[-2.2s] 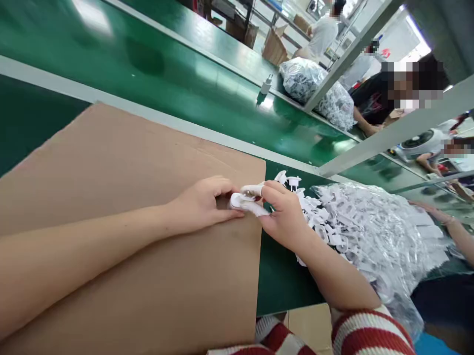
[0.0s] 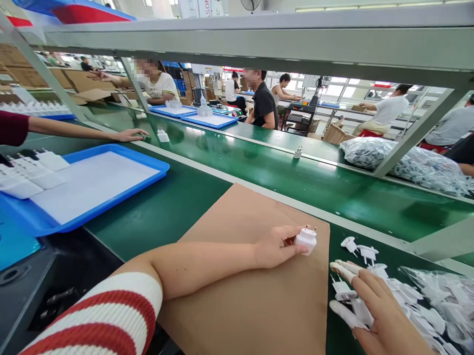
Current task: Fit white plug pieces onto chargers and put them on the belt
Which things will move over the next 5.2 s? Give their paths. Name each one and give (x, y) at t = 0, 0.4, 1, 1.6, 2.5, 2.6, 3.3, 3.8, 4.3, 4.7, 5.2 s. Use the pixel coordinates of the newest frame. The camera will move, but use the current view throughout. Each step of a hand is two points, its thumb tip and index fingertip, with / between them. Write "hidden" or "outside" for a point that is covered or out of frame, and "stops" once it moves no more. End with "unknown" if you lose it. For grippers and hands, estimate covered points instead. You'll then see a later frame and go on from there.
white charger body: (305, 244) (310, 243) (309, 192) (297, 186) (283, 179) stops
white two-pin plug piece: (308, 234) (312, 233) (311, 186) (299, 181) (284, 174) stops
white two-pin plug piece: hidden hidden (349, 284) (362, 289) (339, 287) (343, 292) (346, 285) (348, 287) (344, 288) (341, 282) (339, 280)
left hand: (310, 251)/(313, 235) (309, 246)/(301, 235) (304, 193)/(301, 188) (298, 193)/(292, 178) (335, 277)/(337, 283) (332, 278)/(335, 281) (322, 275)/(343, 266) (324, 277)/(345, 278) (328, 284)/(340, 283) (323, 275)/(336, 283) (327, 274)/(333, 286)
right hand: (365, 319)/(334, 276) outside/(346, 301) (382, 317)/(353, 295) (375, 305)/(366, 295) unknown

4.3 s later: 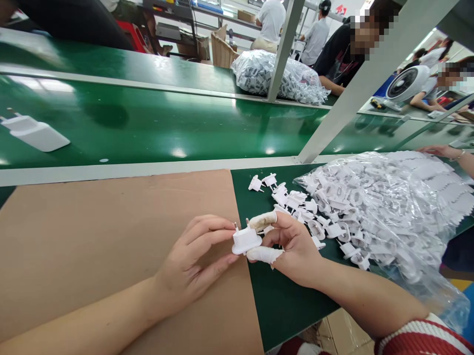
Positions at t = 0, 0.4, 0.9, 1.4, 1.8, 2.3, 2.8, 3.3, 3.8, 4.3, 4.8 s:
white two-pin plug piece: (246, 240) (242, 236) (241, 234) (243, 235) (240, 241) (242, 246) (242, 245) (242, 239) (243, 244) (242, 249) (240, 251)
left hand: (230, 247)/(239, 240) (224, 241)/(236, 242) (226, 239)/(236, 245) (227, 241)/(237, 247) (228, 236)/(233, 245) (231, 240)/(230, 250) (232, 241)/(229, 249) (232, 245)/(235, 248) (231, 251)/(239, 245) (229, 249)/(243, 250) (230, 252)/(242, 256)
right hand: (243, 260)/(249, 229) (246, 254)/(249, 227) (248, 245)/(247, 224) (247, 247)/(247, 228) (253, 248)/(250, 244) (259, 251)/(258, 255) (263, 249)/(256, 250) (263, 248)/(253, 242) (266, 245)/(252, 228) (254, 252)/(248, 250) (247, 257)/(247, 251)

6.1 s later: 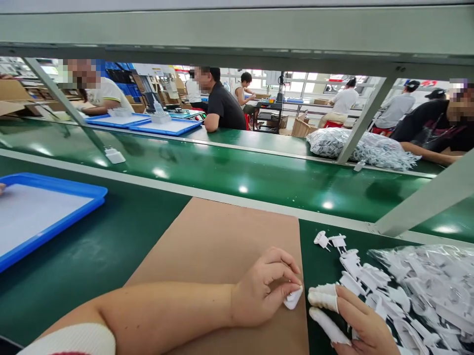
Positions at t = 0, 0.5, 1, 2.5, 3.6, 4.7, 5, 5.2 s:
white two-pin plug piece: (293, 297) (289, 286) (296, 288) (316, 304) (312, 305) stops
left hand: (297, 287)/(302, 291) (301, 294)/(298, 293) (300, 289)/(299, 294) (302, 301)/(317, 309) (300, 298)/(308, 307) (300, 299)/(307, 306) (303, 301)/(309, 306) (304, 302)/(313, 310)
right hand: (336, 314)/(315, 308) (336, 314)/(316, 301) (338, 311)/(317, 297) (333, 321)/(321, 316) (324, 316)/(315, 317) (328, 318)/(321, 321) (329, 319)/(320, 320) (320, 314)/(314, 314)

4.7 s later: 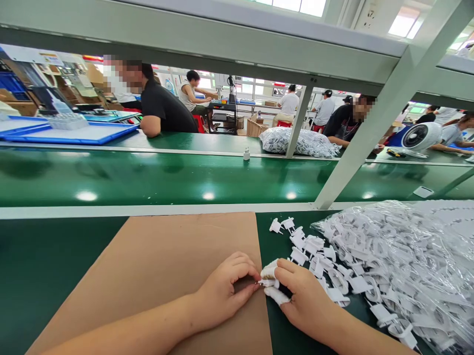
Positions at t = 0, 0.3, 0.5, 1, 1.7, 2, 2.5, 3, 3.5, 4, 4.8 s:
white two-pin plug piece: (266, 282) (266, 282) (265, 284) (264, 286) (265, 287) (264, 287) (265, 289) (265, 289) (260, 288) (250, 288) (255, 276)
right hand: (280, 288)/(274, 293) (281, 289)/(273, 292) (273, 287)/(268, 289) (273, 290)/(268, 291) (270, 289)/(273, 295) (269, 290)/(271, 295) (271, 291)/(270, 296) (270, 292)/(272, 296) (271, 292)/(270, 290) (269, 290)/(267, 286) (273, 293)/(266, 286)

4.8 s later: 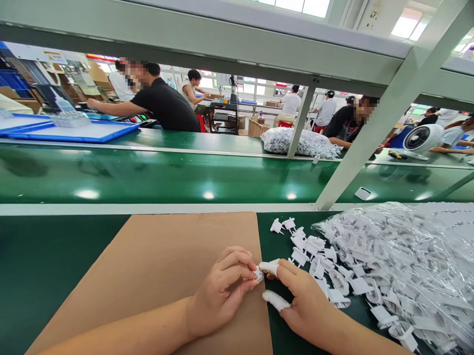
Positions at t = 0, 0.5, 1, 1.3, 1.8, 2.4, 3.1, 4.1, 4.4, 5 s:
white two-pin plug piece: (256, 276) (256, 278) (253, 272) (256, 268) (252, 269) (255, 274) (263, 294) (245, 327) (256, 308) (260, 292)
white charger body: (364, 193) (364, 193) (364, 193) (364, 193) (364, 193) (364, 193) (364, 193) (364, 193) (318, 197) (263, 236)
left hand: (250, 275)/(257, 283) (249, 274)/(257, 282) (252, 277)/(254, 285) (248, 272)/(255, 280) (250, 276)/(253, 284) (248, 271)/(255, 279) (257, 285)/(263, 294) (291, 206)/(282, 200) (305, 198)/(290, 188) (251, 219)/(257, 198)
right hand: (274, 293)/(267, 286) (274, 293)/(267, 287) (274, 292)/(267, 286) (273, 292)/(268, 286) (273, 293)/(267, 285) (274, 294)/(268, 287) (269, 298)/(274, 301) (254, 346)/(255, 320) (264, 333)/(257, 317) (286, 298)/(272, 302)

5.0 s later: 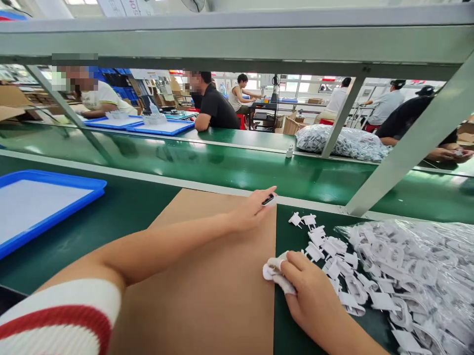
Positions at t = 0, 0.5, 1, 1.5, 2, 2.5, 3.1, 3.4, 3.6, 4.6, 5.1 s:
white two-pin plug piece: (269, 271) (249, 247) (222, 234) (224, 233) (229, 235) (235, 244) (242, 247) (249, 186) (254, 171) (224, 164) (224, 164)
white charger body: (269, 200) (222, 238) (207, 232) (207, 230) (208, 231) (213, 252) (225, 272) (245, 194) (252, 175) (184, 165) (184, 165)
left hand: (271, 207)/(280, 190) (253, 252)/(257, 230) (250, 248)/(253, 243) (251, 249)/(252, 244) (251, 249)/(252, 245) (252, 251)/(253, 246) (254, 252)/(258, 242) (253, 194)/(250, 192) (258, 177)/(253, 175) (245, 252)/(259, 249) (242, 263)/(261, 252)
right hand: (293, 285)/(279, 283) (285, 256)/(275, 246) (262, 247)/(251, 241) (262, 245)/(254, 247) (266, 246)/(257, 246) (263, 246)/(255, 243) (261, 250)/(257, 228) (234, 283)/(237, 251) (236, 280)/(234, 254) (234, 265)/(247, 230) (230, 266)/(238, 244)

